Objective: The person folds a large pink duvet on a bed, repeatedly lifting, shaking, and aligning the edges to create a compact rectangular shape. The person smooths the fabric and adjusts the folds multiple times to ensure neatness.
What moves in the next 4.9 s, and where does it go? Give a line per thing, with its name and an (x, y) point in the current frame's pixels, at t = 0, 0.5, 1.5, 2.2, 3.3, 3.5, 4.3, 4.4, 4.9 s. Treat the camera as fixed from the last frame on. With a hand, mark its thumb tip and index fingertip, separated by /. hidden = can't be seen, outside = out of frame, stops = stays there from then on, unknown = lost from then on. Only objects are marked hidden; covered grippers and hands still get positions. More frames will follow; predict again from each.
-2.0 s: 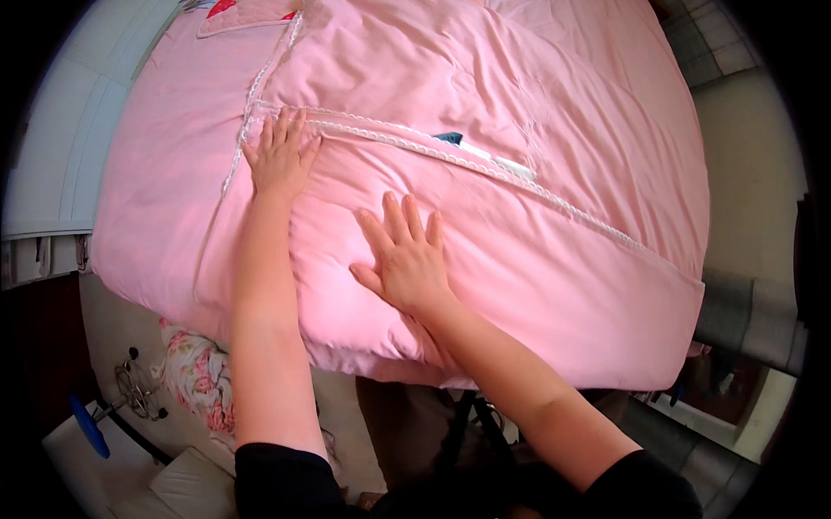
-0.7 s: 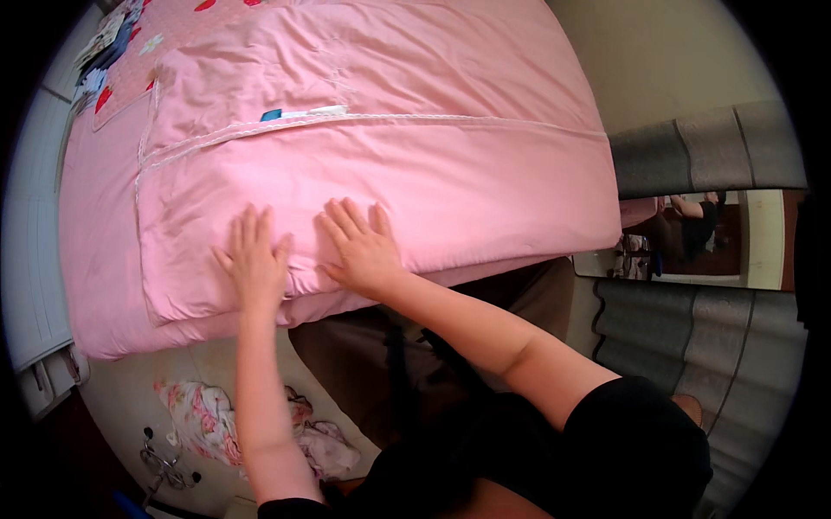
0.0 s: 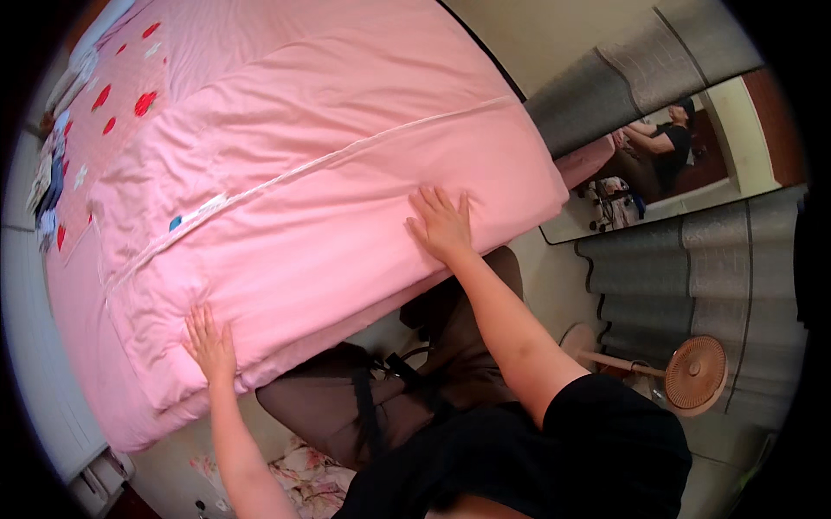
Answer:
large pink duvet: (312, 188) (346, 161) (380, 156) (379, 160) (244, 228) (229, 237) (226, 227) (224, 227) (248, 216)
left hand: (225, 327)/(204, 305) (215, 327)/(201, 308) (286, 223)/(268, 198) (334, 276)/(317, 244) (246, 300)/(223, 280) (224, 308)/(202, 290) (163, 315)/(142, 304) (169, 291)/(149, 275) (169, 273)/(151, 262)
right hand: (411, 222)/(417, 196) (457, 163)/(468, 138) (476, 127)/(489, 101) (494, 196)/(496, 173) (411, 222)/(409, 185) (331, 281)/(319, 243) (295, 246)/(287, 212) (287, 240)/(280, 205) (273, 225)/(269, 187)

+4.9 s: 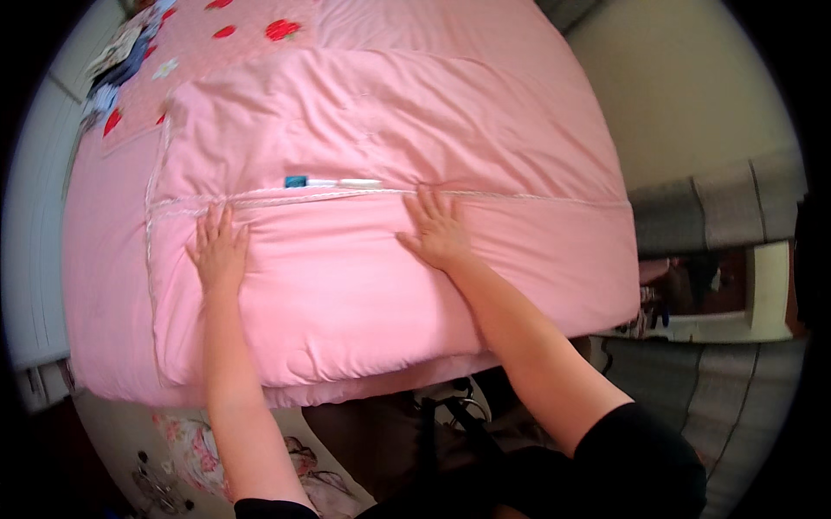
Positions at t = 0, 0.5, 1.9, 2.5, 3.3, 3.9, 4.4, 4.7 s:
large pink duvet: (377, 214) (441, 221) (512, 215) (499, 199) (505, 189) (512, 254) (533, 254) (509, 281)
left hand: (246, 231)/(226, 207) (425, 315)/(412, 279) (394, 312)/(387, 279) (490, 238)/(482, 205) (486, 242)/(478, 210) (348, 242)/(367, 229) (370, 158)/(368, 166) (414, 295)/(409, 290)
right hand: (400, 235)/(410, 194) (470, 321)/(480, 284) (597, 260)/(607, 245) (600, 177)/(602, 171) (600, 135)/(597, 130) (624, 262)/(614, 258) (635, 243)/(631, 234) (622, 274)/(617, 274)

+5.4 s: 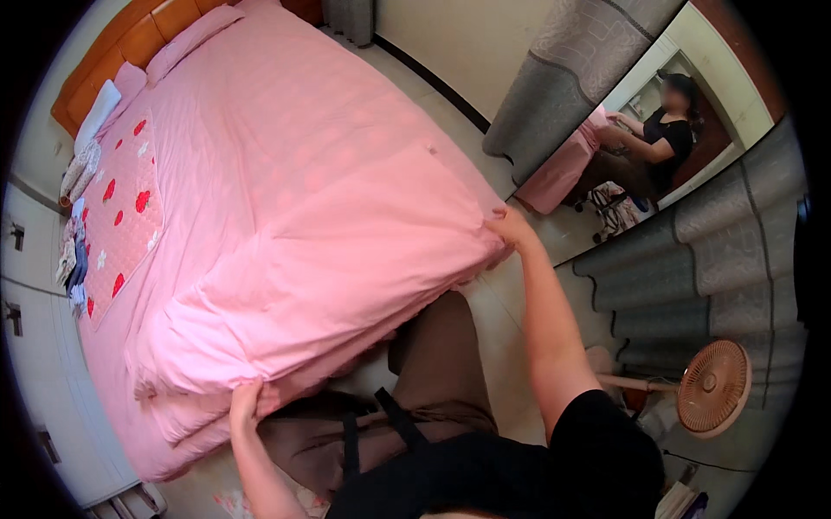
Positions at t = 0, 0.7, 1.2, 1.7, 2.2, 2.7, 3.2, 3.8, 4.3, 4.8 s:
large pink duvet: (325, 285) (332, 277) (345, 269) stops
left hand: (257, 374)/(263, 379) (243, 260)/(241, 256) (332, 245)/(310, 223) unknown
right hand: (487, 219)/(493, 212) (428, 144)/(432, 153) (364, 223)/(359, 192) (395, 188)/(398, 161) (464, 188)/(474, 158) (417, 252)/(422, 224) (487, 220)/(490, 205) (489, 250)/(480, 237) (497, 249)/(499, 250) (409, 251)/(404, 228)

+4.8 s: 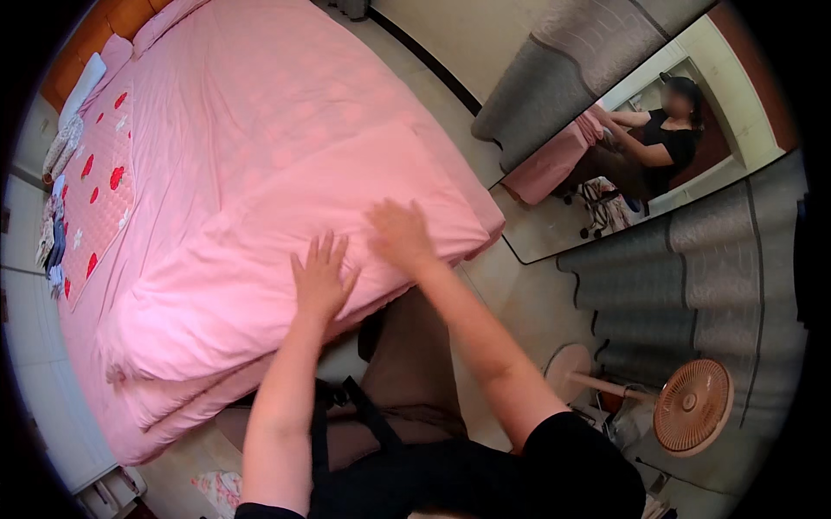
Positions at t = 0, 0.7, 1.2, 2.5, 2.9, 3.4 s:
large pink duvet: (312, 253) (314, 258) (306, 253) (319, 260) (306, 260) (239, 292)
left hand: (351, 270)/(340, 239) (329, 300)/(309, 262) (306, 220)/(287, 191) (328, 282)/(310, 251) (325, 289)/(305, 257) (297, 308)/(283, 283)
right hand: (378, 238)/(375, 213) (443, 217)/(453, 193) (314, 203)/(315, 168) (369, 245)/(367, 220) (433, 222)/(434, 199) (441, 215)/(452, 191)

